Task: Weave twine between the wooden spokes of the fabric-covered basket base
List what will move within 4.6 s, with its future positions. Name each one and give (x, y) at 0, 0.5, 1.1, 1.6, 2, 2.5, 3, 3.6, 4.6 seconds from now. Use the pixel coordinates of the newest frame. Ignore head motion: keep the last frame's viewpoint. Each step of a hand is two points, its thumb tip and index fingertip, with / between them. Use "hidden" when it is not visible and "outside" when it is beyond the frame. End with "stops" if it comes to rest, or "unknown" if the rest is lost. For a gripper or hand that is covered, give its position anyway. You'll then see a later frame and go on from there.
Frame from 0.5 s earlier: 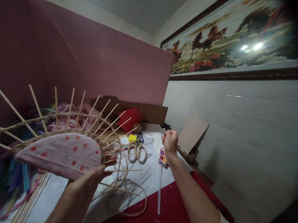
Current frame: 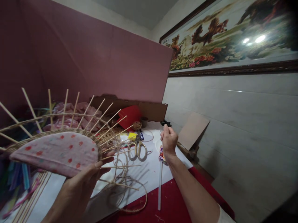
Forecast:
pink fabric-covered basket base with wooden spokes: (58, 151) (62, 151) (68, 154) (68, 154) (68, 155) (71, 155) (72, 156) (73, 156) (88, 149)
tan twine: (125, 183) (125, 184) (120, 170) stops
left hand: (101, 162)/(109, 158) (101, 162)/(109, 159) (103, 167)/(109, 162) (104, 165)/(113, 159) (106, 165)/(113, 162) (109, 168)/(118, 161) (107, 170)/(115, 163) (108, 170)/(115, 163) (101, 166)/(111, 162)
right hand: (166, 125)/(166, 135) (155, 130)/(156, 129) (131, 159)/(123, 154) (133, 158)/(125, 153) (134, 157)/(126, 150) (132, 159)/(124, 150) (134, 157)/(126, 145) (132, 158)/(126, 145) (137, 146)/(134, 150)

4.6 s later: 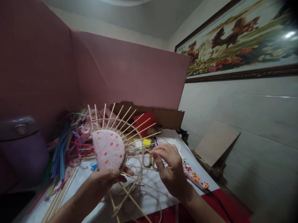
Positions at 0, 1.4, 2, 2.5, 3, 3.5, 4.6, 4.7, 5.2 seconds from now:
pink fabric-covered basket base with wooden spokes: (110, 151) (106, 158) (108, 159) (111, 160) (111, 161) (108, 160) (113, 162) (114, 162) (111, 162)
tan twine: (139, 175) (139, 177) (137, 178) (141, 180) (140, 182) (138, 180) (143, 186) (142, 186) (137, 184)
left hand: (120, 168)/(129, 166) (117, 158)/(116, 150) (118, 160)/(118, 152) (120, 161)/(118, 157) (119, 161)/(120, 156) (119, 160)/(120, 156) (121, 162)/(122, 161) (121, 162)/(122, 161) (118, 160)/(121, 158)
right hand: (154, 154)/(150, 157) (151, 146)/(150, 147) (188, 128)/(183, 129) (148, 135)/(148, 141) (159, 128)/(157, 133) (239, 111)/(233, 119) (135, 127)/(135, 132) (141, 120)/(141, 125) (161, 116)/(162, 129)

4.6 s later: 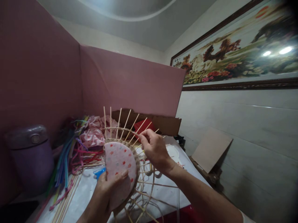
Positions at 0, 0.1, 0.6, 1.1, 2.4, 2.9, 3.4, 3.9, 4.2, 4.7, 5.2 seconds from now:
pink fabric-covered basket base with wooden spokes: (121, 169) (122, 169) (119, 168) (120, 169) (113, 163) (113, 164) (115, 166) stops
tan twine: (150, 191) (150, 191) (146, 189) (148, 189) hidden (142, 193) (143, 193) (143, 193) (143, 194) (142, 194) (141, 192)
left hand: (129, 169)/(128, 168) (129, 169)/(128, 168) (126, 167)/(127, 165) (127, 168)/(129, 167) (121, 165)/(122, 159) (121, 166)/(123, 160) (123, 168)/(125, 164) (124, 168)/(125, 166) (123, 168)/(124, 165) (122, 168)/(124, 165) (120, 166)/(123, 162)
right hand: (141, 135)/(140, 140) (147, 129)/(146, 134) (165, 126)/(166, 137) (154, 129)/(154, 134) unknown

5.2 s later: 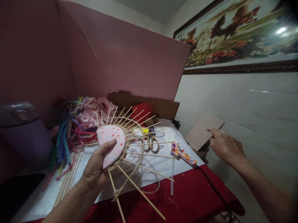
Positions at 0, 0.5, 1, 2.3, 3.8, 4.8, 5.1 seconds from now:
pink fabric-covered basket base with wooden spokes: (112, 144) (116, 145) stops
tan twine: (139, 165) (143, 166) (143, 168) (144, 168) stops
left hand: (118, 143)/(121, 140) (121, 146)/(124, 143) (123, 147)/(125, 145) (124, 147)/(126, 146) (124, 147)/(127, 145) stops
right hand: (210, 134)/(206, 129) (163, 166)/(153, 163) (150, 160)/(151, 162) (148, 160)/(152, 166) (154, 162)/(149, 163) (158, 157)/(156, 160) (151, 161)/(152, 165)

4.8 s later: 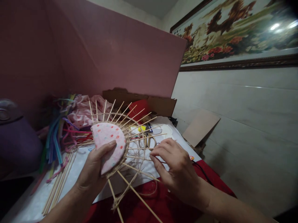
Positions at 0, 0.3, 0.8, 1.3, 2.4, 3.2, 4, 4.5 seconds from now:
tan twine: (141, 166) (141, 165) (142, 166) (140, 165) (141, 166) (140, 165) (137, 163) (137, 161)
left hand: (118, 146)/(121, 142) (119, 146)/(121, 142) (119, 146)/(120, 142) (118, 146)/(119, 142) (118, 144)/(120, 142) (117, 146)/(119, 142) (113, 143)/(117, 139) (114, 144)/(117, 140)
right hand: (154, 155)/(152, 158) (147, 159)/(148, 163) (150, 158)/(150, 163) (156, 153)/(158, 163) (151, 156)/(148, 159) (199, 139)/(197, 151) (145, 162)/(144, 158) (141, 155)/(142, 154)

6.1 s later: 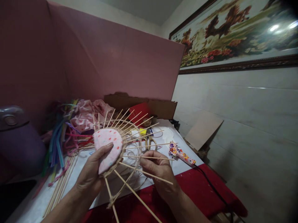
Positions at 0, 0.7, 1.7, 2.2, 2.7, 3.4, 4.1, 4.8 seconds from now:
tan twine: (138, 164) (139, 166) (140, 167) (141, 167) (139, 172) (142, 173) (142, 173) (139, 172)
left hand: (115, 148)/(119, 145) (117, 149)/(121, 147) (117, 150)/(121, 146) (119, 151)/(122, 148) (119, 150)/(121, 146) (123, 150)/(121, 147) (121, 149)/(120, 146) (118, 147)/(118, 145)
right hand: (141, 160)/(143, 161) (143, 163)/(146, 164) (144, 165)/(147, 165) (143, 165)/(146, 165) (175, 146)/(172, 153) (142, 168)/(150, 171) (143, 167)/(151, 172) (153, 156)/(156, 162)

